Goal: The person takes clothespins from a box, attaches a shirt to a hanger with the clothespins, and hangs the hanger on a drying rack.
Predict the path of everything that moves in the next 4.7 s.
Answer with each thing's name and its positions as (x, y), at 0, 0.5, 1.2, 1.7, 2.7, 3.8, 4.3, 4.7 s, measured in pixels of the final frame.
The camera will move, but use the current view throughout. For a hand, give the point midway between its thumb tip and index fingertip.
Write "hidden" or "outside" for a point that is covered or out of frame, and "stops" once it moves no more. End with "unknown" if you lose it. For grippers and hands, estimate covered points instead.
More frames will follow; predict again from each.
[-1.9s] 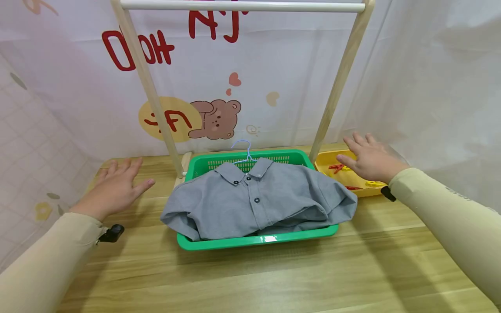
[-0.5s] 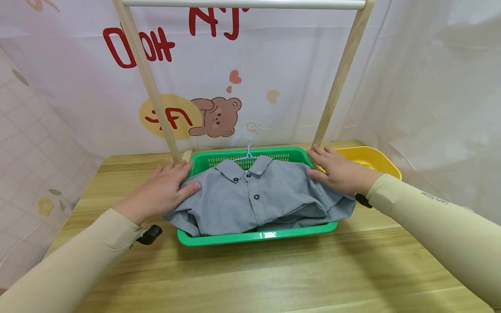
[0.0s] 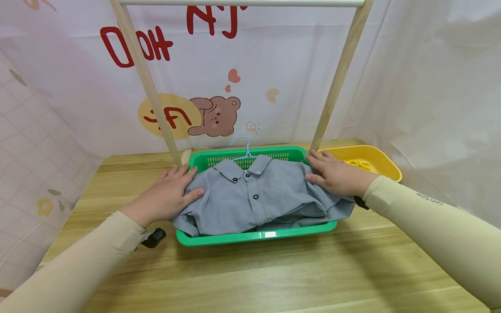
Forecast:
gray button-up shirt: (256, 197) (256, 197) (256, 197) (256, 195) (256, 192) (256, 178) (252, 172) (248, 171)
light blue hanger: (248, 154) (248, 154) (249, 152) (250, 143) (253, 139) (255, 113) (253, 100) (247, 98)

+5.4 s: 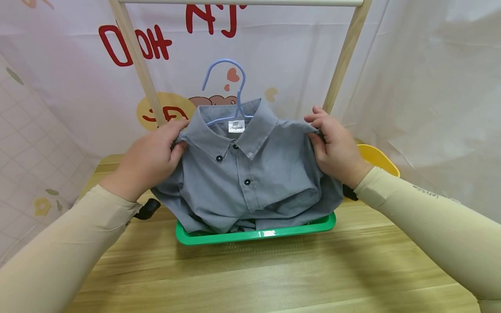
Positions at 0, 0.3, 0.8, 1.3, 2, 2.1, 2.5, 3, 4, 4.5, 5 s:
light blue hanger: (239, 111) (239, 115) (239, 121) (235, 125) (226, 131) (227, 131) (226, 132) (228, 132) (235, 137) stops
left hand: (187, 133) (183, 133) (181, 136) (177, 138) (172, 145) (172, 145) (171, 146) (172, 145) (168, 142) unknown
right hand: (311, 131) (312, 134) (319, 130) (335, 128) (340, 140) (340, 143) (347, 174) (344, 181) (349, 179) unknown

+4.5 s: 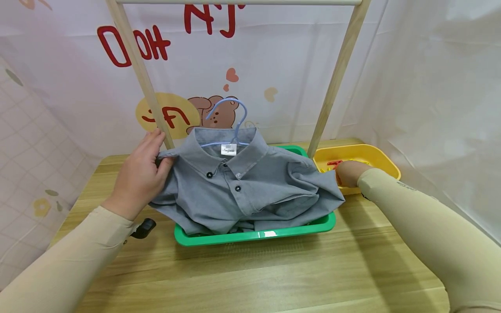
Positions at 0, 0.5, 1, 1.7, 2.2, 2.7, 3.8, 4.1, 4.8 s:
gray button-up shirt: (245, 187) (245, 187) (244, 188) (244, 190) (239, 193) stops
light blue hanger: (235, 139) (236, 139) (237, 138) (242, 139) (253, 122) (250, 139) stops
red clothespin: hidden hidden (340, 169) (307, 152) (208, 159) hidden hidden hidden hidden

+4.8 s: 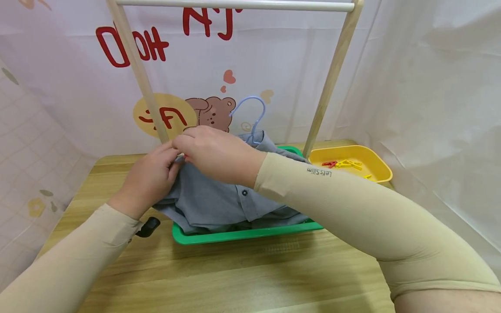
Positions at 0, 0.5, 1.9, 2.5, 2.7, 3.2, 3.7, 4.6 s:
light blue hanger: (252, 137) (246, 139) (241, 140) stops
yellow clothespin: (367, 177) hidden hidden hidden hidden hidden hidden (318, 150)
right hand: (182, 157) (241, 141) (365, 176) (363, 178) (362, 179) unknown

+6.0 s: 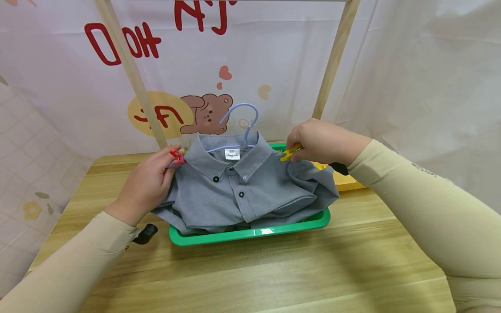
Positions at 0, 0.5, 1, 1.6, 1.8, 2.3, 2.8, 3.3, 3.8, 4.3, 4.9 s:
gray button-up shirt: (243, 190) (243, 190) (243, 190) (245, 186) (245, 186) (246, 186) (247, 184) (249, 183) (258, 173) (268, 162) (280, 147)
light blue hanger: (245, 141) (244, 140) (242, 139) (240, 132) (240, 132) (244, 130) (246, 128) (247, 123) (265, 105) (289, 83) (312, 56)
red clothespin: (178, 157) (177, 157) (176, 157) (174, 152) (174, 152) (179, 150) (181, 150) (182, 146) (200, 127) (223, 101) (243, 72)
yellow clothespin: (290, 153) (290, 149) (292, 149) (293, 142) (293, 142) (297, 141) (298, 136) (302, 129) (320, 118) (344, 102) (368, 82)
left hand: (181, 160) (182, 161) (181, 160) (181, 156) (180, 155) (184, 153) (186, 152) (187, 152) (184, 148) (183, 148) (174, 147)
right hand: (293, 158) (292, 154) (295, 152) (302, 157) (302, 157) (300, 155) (300, 151) (309, 146) (324, 135) (344, 120) (371, 105)

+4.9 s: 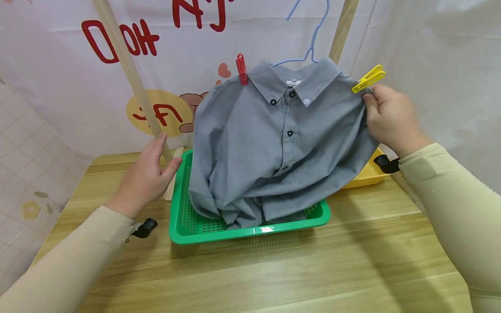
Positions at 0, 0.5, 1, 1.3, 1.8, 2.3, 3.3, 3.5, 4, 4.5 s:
gray button-up shirt: (279, 145) (282, 138) (285, 132) (287, 128) (288, 126) (289, 124) (287, 137) stops
light blue hanger: (311, 53) (320, 40) (326, 30) (330, 24) (335, 15) (339, 13) (329, 40) stops
red clothespin: (242, 70) (248, 54) (254, 45) (256, 39) (261, 31) (268, 27) (269, 48) stops
yellow clothespin: (368, 79) (378, 70) (383, 63) (388, 58) (394, 52) (396, 49) (377, 75) (376, 74) stops
left hand: (173, 145) (155, 129) (149, 114) (159, 115) (161, 119) (161, 120) (161, 121) (162, 121) (162, 121) (166, 137)
right hand: (371, 102) (380, 93) (385, 86) (389, 82) (393, 77) (396, 74) (380, 95) stops

